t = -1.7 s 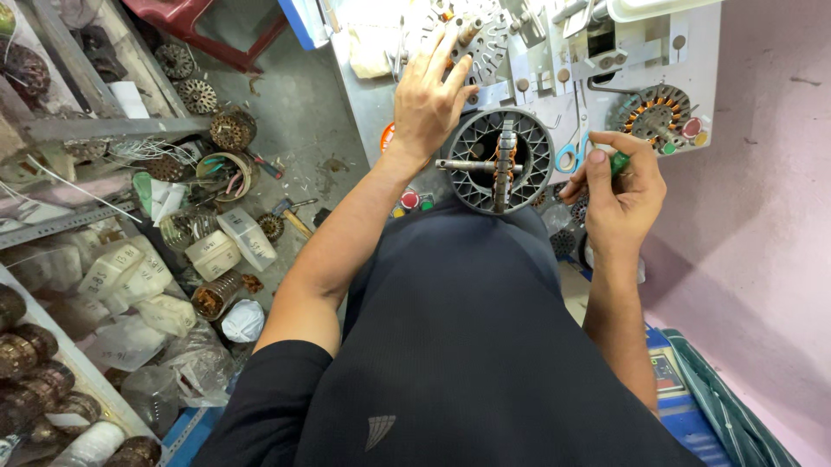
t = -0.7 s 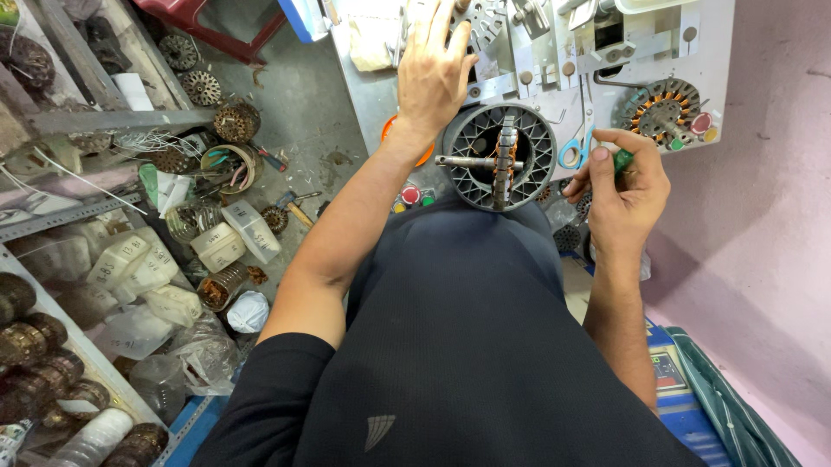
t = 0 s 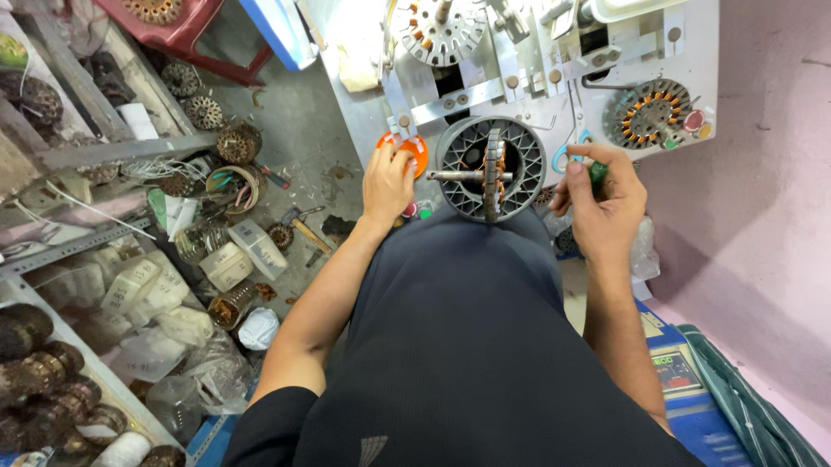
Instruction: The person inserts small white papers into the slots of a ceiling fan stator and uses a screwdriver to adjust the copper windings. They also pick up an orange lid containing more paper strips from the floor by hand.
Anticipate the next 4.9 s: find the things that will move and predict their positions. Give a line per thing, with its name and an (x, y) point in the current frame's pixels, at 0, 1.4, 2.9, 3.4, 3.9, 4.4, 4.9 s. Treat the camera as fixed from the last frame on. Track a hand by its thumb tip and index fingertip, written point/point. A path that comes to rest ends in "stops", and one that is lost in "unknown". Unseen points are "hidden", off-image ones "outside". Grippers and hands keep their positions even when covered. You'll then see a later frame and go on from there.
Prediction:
green-handled screwdriver: (595, 174) (533, 244) (524, 227) (526, 225) (522, 219) (556, 178) (553, 166)
small white paper strip: hidden (479, 216) (501, 184) (502, 185) hidden hidden hidden
left hand: (413, 164)/(410, 158) (471, 219)/(463, 209) (483, 190)/(502, 151) (483, 190)/(500, 155) (485, 183)/(499, 156) (485, 195)/(500, 155) (476, 198)/(496, 160)
right hand: (574, 162)/(573, 150) (490, 217)/(495, 210) (506, 192)/(508, 186) (509, 192)/(510, 184) (506, 192)/(504, 186) (510, 195)/(510, 178) (509, 190)/(520, 174)

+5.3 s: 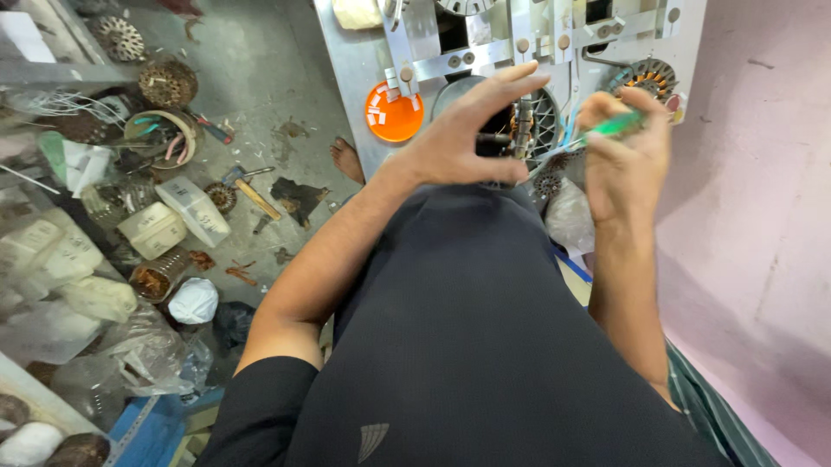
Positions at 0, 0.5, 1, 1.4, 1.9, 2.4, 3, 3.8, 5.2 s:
green-handled screwdriver: (608, 128) (613, 167) (579, 154) (614, 126) (585, 134) (701, 145) (635, 153) (559, 202) (553, 173)
small white paper strip: hidden hidden hidden hidden hidden hidden hidden (521, 187) (534, 141)
left hand: (522, 178)/(538, 78) (523, 176)/(538, 88) (514, 147)/(539, 109) (512, 140)/(538, 110) (514, 143)/(537, 111) (391, 110)/(389, 101) (380, 120)/(381, 116) (513, 188)/(518, 174) (519, 142)/(538, 118)
right hand: (587, 126)/(625, 87) (574, 159)/(669, 156) (549, 151)/(598, 160) (574, 123)/(652, 113) (560, 132)/(610, 110) (662, 136)/(770, 134) (607, 149)/(673, 130) (528, 185)/(535, 181) (535, 151)/(541, 142)

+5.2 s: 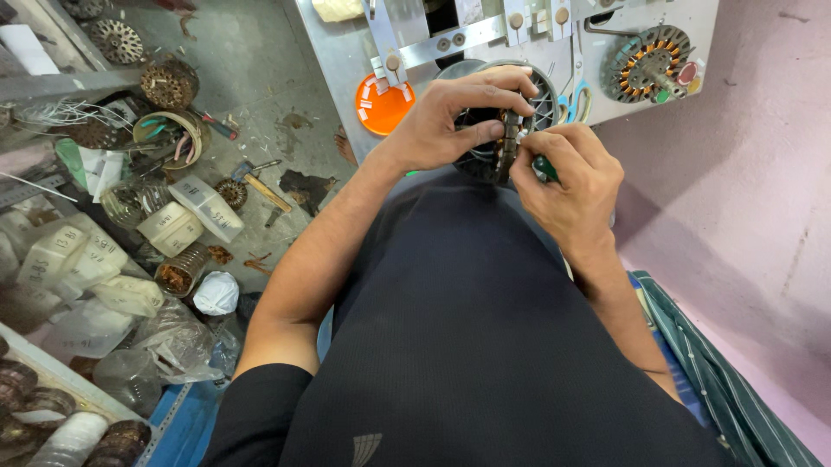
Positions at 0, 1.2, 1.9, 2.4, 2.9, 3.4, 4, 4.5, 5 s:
green-handled screwdriver: (544, 169) (546, 167) (569, 121) (569, 114) (565, 122) (562, 119) (660, 128) (574, 132) (558, 135)
gray ribbed plastic spool stand: (504, 122) (498, 121) (491, 124) (486, 129) (487, 122) (487, 118) (491, 112) stops
left hand: (506, 137)/(525, 110) (503, 138)/(522, 106) (500, 146)/(523, 78) (503, 150)/(523, 86) (489, 144)/(513, 106) (499, 152)/(514, 113) (516, 187)/(519, 67) (532, 179)/(526, 63) (529, 186)/(524, 67)
right hand: (524, 145)/(529, 137) (525, 145)/(530, 141) (519, 138)/(528, 122) (525, 141)/(533, 122) (521, 145)/(529, 131) (519, 144)/(527, 128) (663, 128)/(720, 104) (550, 129)/(622, 100) (538, 131)/(574, 106)

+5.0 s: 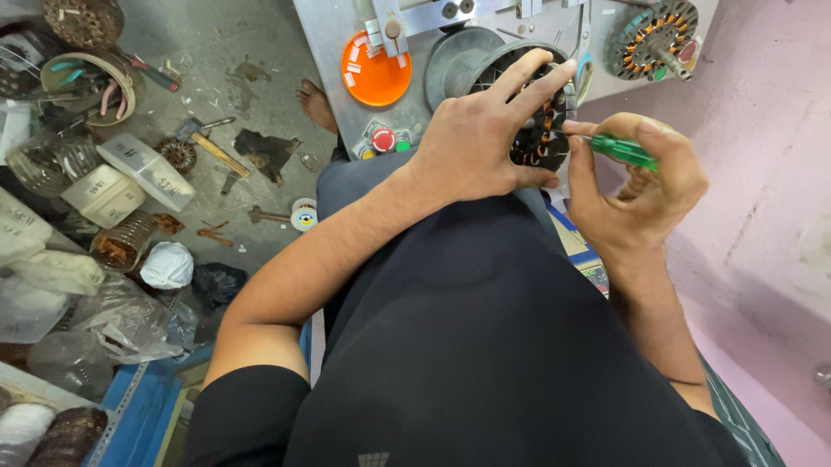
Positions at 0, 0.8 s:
green-handled screwdriver: (610, 147) (716, 70)
left hand: (552, 190)/(571, 58) (540, 176)/(579, 64)
right hand: (578, 134)/(647, 122) (659, 105)/(785, 64)

